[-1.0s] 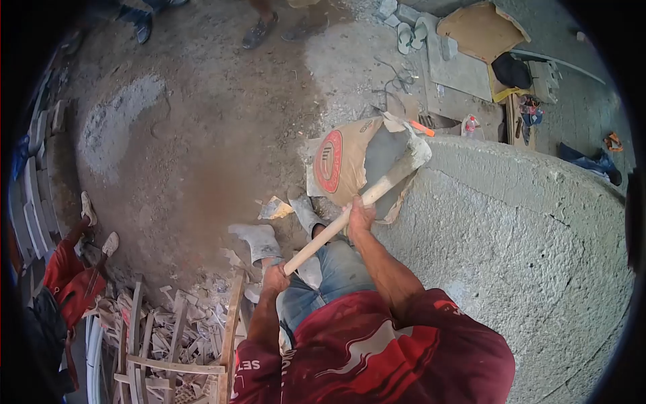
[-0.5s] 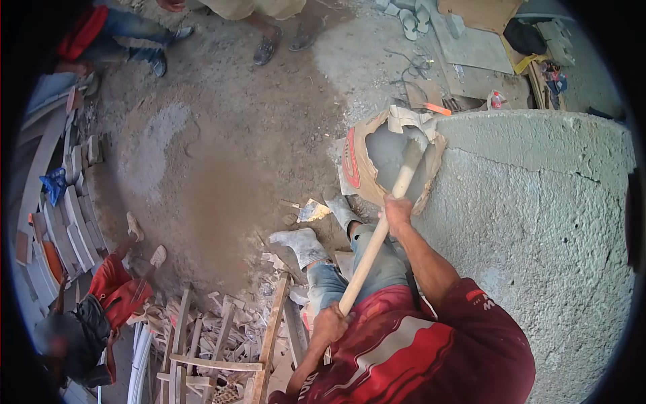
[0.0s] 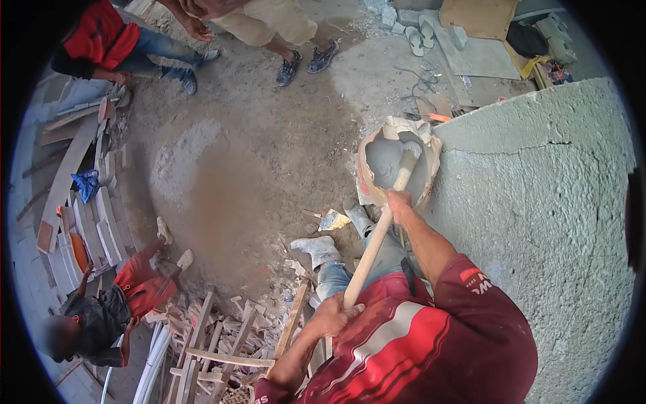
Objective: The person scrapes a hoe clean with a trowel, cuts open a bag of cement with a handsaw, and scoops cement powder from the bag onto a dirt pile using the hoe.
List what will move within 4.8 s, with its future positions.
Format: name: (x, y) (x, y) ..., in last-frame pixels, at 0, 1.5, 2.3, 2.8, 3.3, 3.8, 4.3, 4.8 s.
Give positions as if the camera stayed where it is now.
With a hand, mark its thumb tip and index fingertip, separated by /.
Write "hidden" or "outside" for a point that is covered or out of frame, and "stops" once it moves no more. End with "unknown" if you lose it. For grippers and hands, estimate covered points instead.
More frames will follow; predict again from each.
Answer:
hoe with a long wooden handle: (392, 205) (433, 174) (250, 171) (129, 157) (137, 175) (158, 168) (148, 171) (170, 199)
left hand: (362, 309)/(346, 304) (304, 323)/(309, 323) (237, 299)/(241, 298) (144, 242)/(149, 241) (155, 200)/(157, 203) (186, 204)/(184, 208) (187, 212)/(187, 215) (202, 281)/(201, 278)
right hand: (388, 193)/(386, 197) (466, 134)/(474, 137) (181, 71)/(203, 71) (124, 150)/(125, 145) (149, 187)/(145, 184) (160, 178)/(162, 176) (141, 187)/(144, 182) (169, 191)/(179, 196)

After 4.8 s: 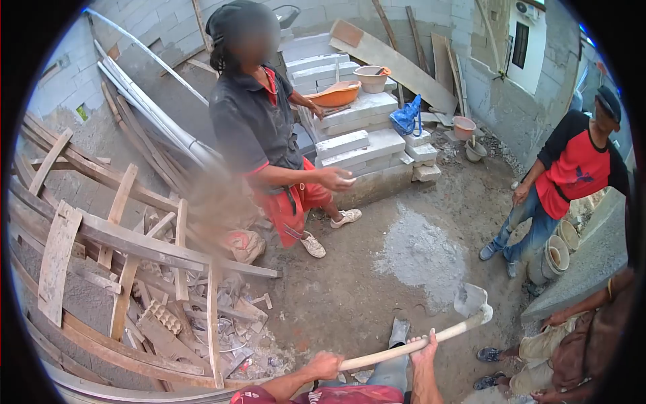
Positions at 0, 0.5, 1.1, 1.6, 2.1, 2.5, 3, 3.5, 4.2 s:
hoe with a long wooden handle: (429, 341) outside outside outside outside outside outside outside outside
left hand: (337, 369)/(338, 364) outside outside outside outside outside outside outside outside
right hand: (433, 329)/(424, 336) outside outside outside outside outside outside outside outside

